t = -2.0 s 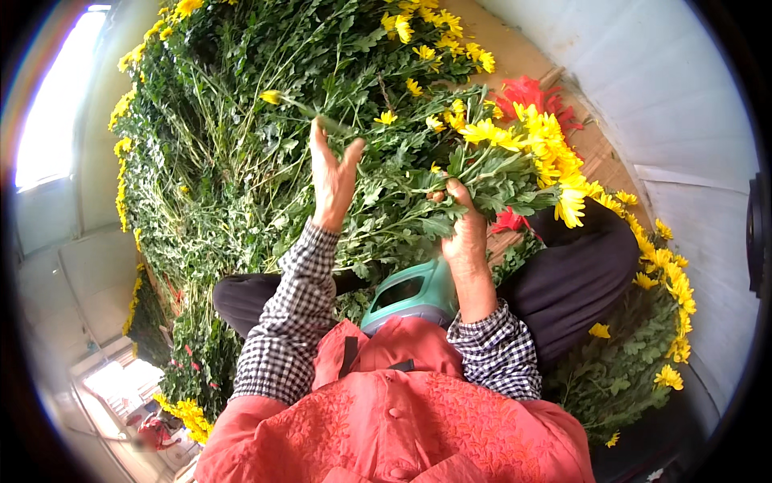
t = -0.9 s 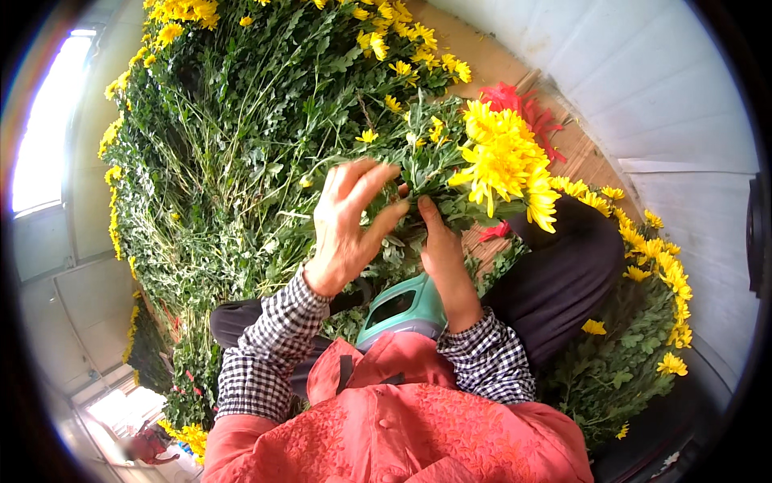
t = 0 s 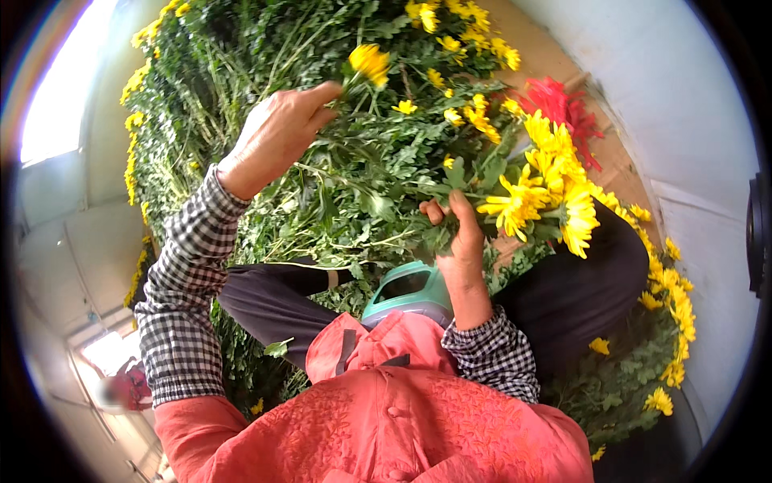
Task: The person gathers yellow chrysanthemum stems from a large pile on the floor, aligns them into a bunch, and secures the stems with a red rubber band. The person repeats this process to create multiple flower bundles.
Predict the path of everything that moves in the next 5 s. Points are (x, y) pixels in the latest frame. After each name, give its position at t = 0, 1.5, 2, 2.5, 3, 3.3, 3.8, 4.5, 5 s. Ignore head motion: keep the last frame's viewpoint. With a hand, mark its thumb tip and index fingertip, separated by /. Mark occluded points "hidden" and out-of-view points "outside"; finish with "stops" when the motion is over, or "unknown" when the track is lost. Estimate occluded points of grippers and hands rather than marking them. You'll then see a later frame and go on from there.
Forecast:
bunch of yellow chrysanthemums: (495, 199) (523, 245) (518, 210) (521, 214) (515, 227) (504, 228) (514, 222) (483, 212) (474, 224)
yellow chrysanthemum stem: hidden (404, 186) (389, 136) hidden hidden hidden hidden hidden hidden
left hand: (331, 113)/(335, 88) (406, 183)/(397, 174) (365, 163)/(366, 136) (431, 239)/(457, 189) (429, 244)/(428, 212) (320, 144)/(305, 119) (409, 166)/(420, 161) (403, 279)/(417, 232) (397, 252)/(407, 222)
right hand: (458, 193)/(445, 195) (527, 229)/(509, 241) (482, 200)/(472, 192) (456, 239)/(460, 204) (483, 219)/(463, 187) (469, 224)/(444, 199) (480, 213)/(464, 191) (460, 211)/(420, 199) (430, 242)/(419, 226)

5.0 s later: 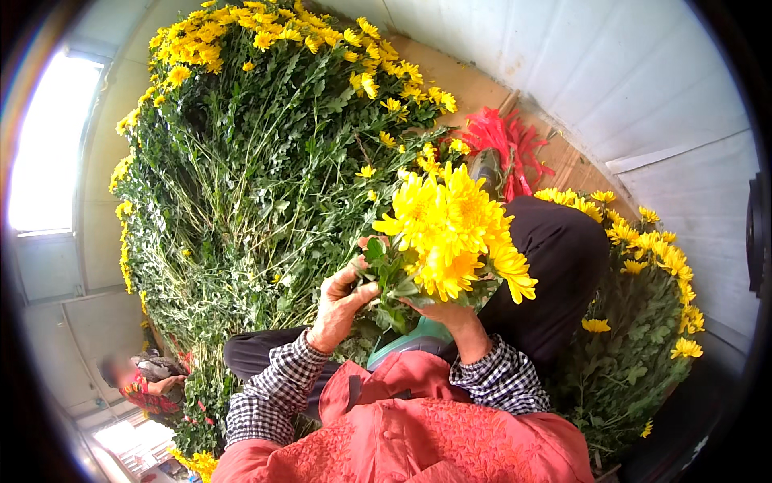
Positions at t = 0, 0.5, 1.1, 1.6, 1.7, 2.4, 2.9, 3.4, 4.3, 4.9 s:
bunch of yellow chrysanthemums: (434, 251) (438, 248) (400, 245) (400, 235) (404, 237) (415, 229) (447, 251) (433, 270) (427, 250) (423, 231)
left hand: (373, 289)/(377, 264) (377, 269)/(379, 255) (379, 295)/(358, 252) (376, 272)/(369, 261) (377, 271)/(374, 263) (385, 263)/(389, 253) (411, 285)/(404, 271) (290, 244)/(297, 235) (336, 176)/(329, 164) (383, 207)/(379, 204)
right hand: (404, 279)/(388, 265) (401, 293)/(391, 272) (380, 300)/(375, 272) (396, 273)/(398, 253) (400, 271)/(403, 251) (387, 276)/(384, 261) (403, 266)/(413, 219) (432, 270)/(441, 258) (423, 265)/(427, 250) (415, 243)/(421, 234)

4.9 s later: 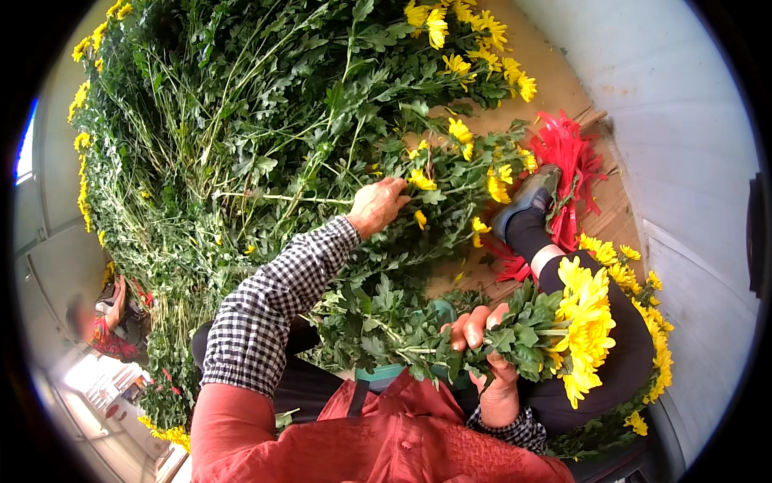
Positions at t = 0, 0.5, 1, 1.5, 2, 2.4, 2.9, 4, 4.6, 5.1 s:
bunch of yellow chrysanthemums: (501, 334) (508, 338) (503, 342) (547, 350) (557, 337) (540, 317) (538, 345) (518, 311) (526, 292) (529, 293)
yellow chrysanthemum stem: hidden (367, 111) (385, 145) (483, 272) hidden hidden hidden hidden hidden hidden
yellow chrysanthemum stem: hidden hidden hidden hidden hidden hidden hidden (369, 16) (641, 372) (381, 277)
yellow flower bud sprig: hidden hidden (601, 144) (655, 203) (659, 324) (571, 287) (273, 181) hidden hidden hidden
left hand: (407, 198)/(402, 190) (365, 125)/(357, 118) (341, 178)/(341, 148) (429, 310)/(425, 288) (561, 364)/(586, 343) (533, 353)/(528, 352) (343, 207)/(338, 191) (357, 43)/(344, 35) (379, 433)/outside (359, 335)/(345, 322)
right hand: (489, 355)/(493, 329) (485, 363)/(488, 329) (482, 349)/(479, 327) (538, 369)/(526, 304) (501, 336)/(503, 293) (496, 337)/(497, 302) (537, 361)/(538, 314) (529, 312)/(510, 281) (535, 314)/(508, 261) (469, 323)/(494, 315)

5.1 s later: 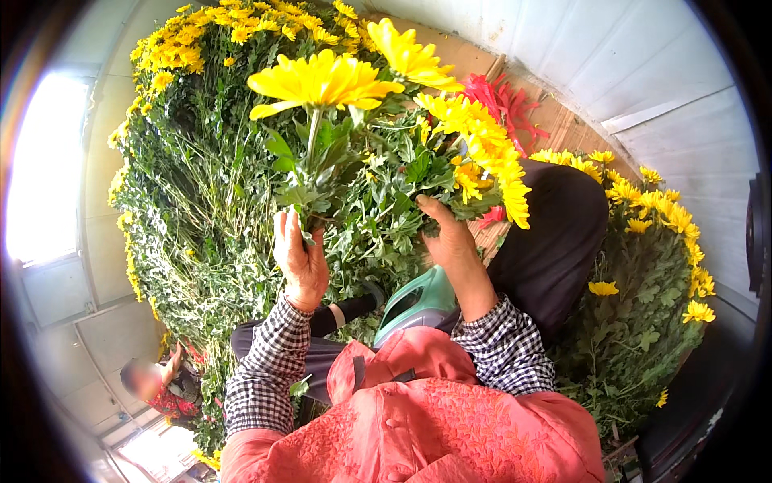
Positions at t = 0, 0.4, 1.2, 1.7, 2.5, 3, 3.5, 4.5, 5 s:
bunch of yellow chrysanthemums: (446, 181) (435, 189) (437, 183) (423, 180) (426, 185) (441, 206) (440, 193) (414, 177) (402, 175)
yellow chrysanthemum stem: (311, 175) (318, 182) (335, 188) hidden hidden hidden hidden hidden hidden
yellow chrysanthemum stem: hidden hidden hidden hidden hidden hidden (316, 88) (225, 46) (79, 198)
left hand: (317, 228)/(296, 202) (321, 226)/(304, 208) (311, 227)/(309, 199) (364, 244)/(372, 216) (393, 255)/(376, 204) (343, 164)/(343, 153) (333, 94)/(327, 81) (184, 20)/(184, 18) unknown
right hand: (422, 231)/(413, 197) (419, 237)/(405, 215) (415, 231)/(406, 210) (409, 222)/(406, 192) (401, 214)/(407, 189) (437, 210)/(431, 193) (438, 195)/(435, 183) (415, 189)/(417, 173) (423, 186)/(438, 164)

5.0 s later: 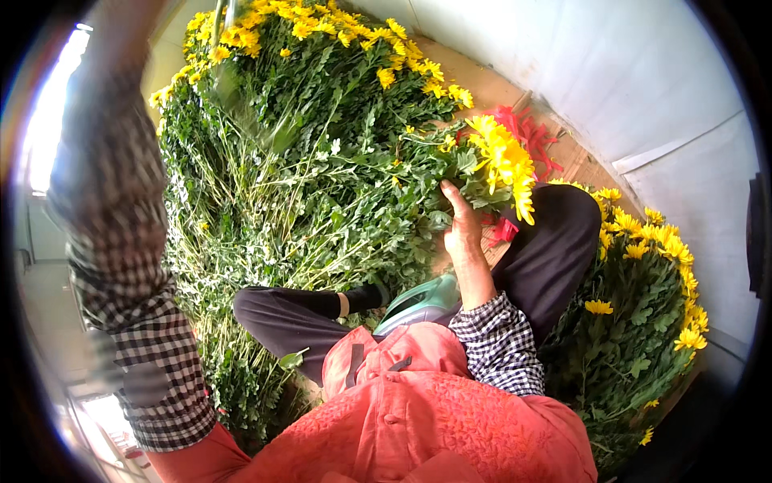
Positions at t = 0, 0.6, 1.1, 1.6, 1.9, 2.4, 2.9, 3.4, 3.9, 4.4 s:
bunch of yellow chrysanthemums: (446, 175) (476, 181) (477, 180) (461, 181) (454, 190) (429, 194) (301, 180) (273, 198) (294, 180) (314, 177)
left hand: outside (465, 198)/(471, 176) (451, 186)/(446, 130) (381, 220)/(387, 193) (374, 215)/(385, 157) (382, 284)/(380, 234) (314, 251)/(312, 240) (293, 262)/(295, 257) (312, 244)/(313, 234) (328, 243)/(326, 227)
right hand: (463, 186)/(478, 174) (474, 187)/(466, 173) (443, 193)/(454, 176) (415, 217)/(420, 176) (475, 186)/(446, 142) (398, 192)/(381, 182) (541, 216)/(515, 234) (540, 206)/(545, 209) (555, 203)/(553, 205) (544, 212)/(545, 217)

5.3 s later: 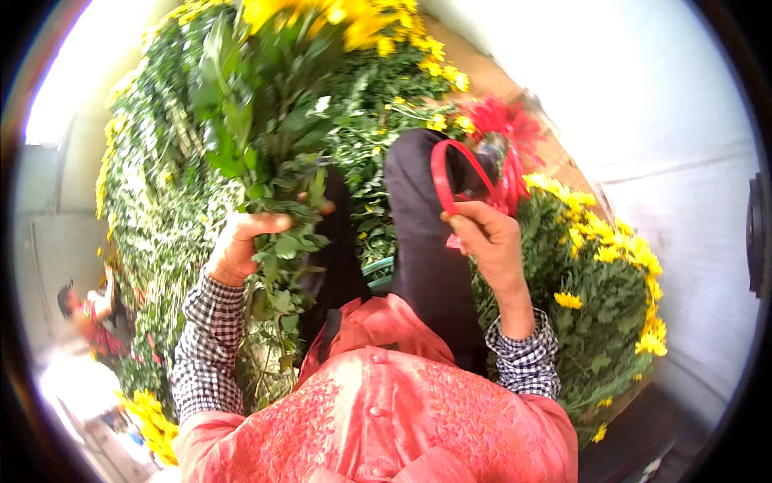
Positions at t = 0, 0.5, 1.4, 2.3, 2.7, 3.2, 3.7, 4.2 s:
bunch of yellow chrysanthemums: (268, 145) (362, 216) (321, 257) (294, 273) stops
red plastic tie strip: (444, 187) (390, 272) (386, 249) (366, 228) (363, 216) (364, 211) (361, 251) (366, 234)
left hand: (285, 221)/(310, 198) (360, 253)/(357, 224) (383, 247)/(385, 232) (356, 226)/(360, 216) (344, 211)/(349, 197) (334, 194)/(337, 187) (342, 189)/(338, 214) (374, 241)/(380, 237)
right hand: (457, 218)/(449, 209) (386, 287)/(385, 285) (340, 203)/(341, 207) (370, 206)/(373, 211) (361, 193)/(353, 194) (374, 192)/(367, 187) (381, 256)/(399, 262) (371, 217)/(367, 210)

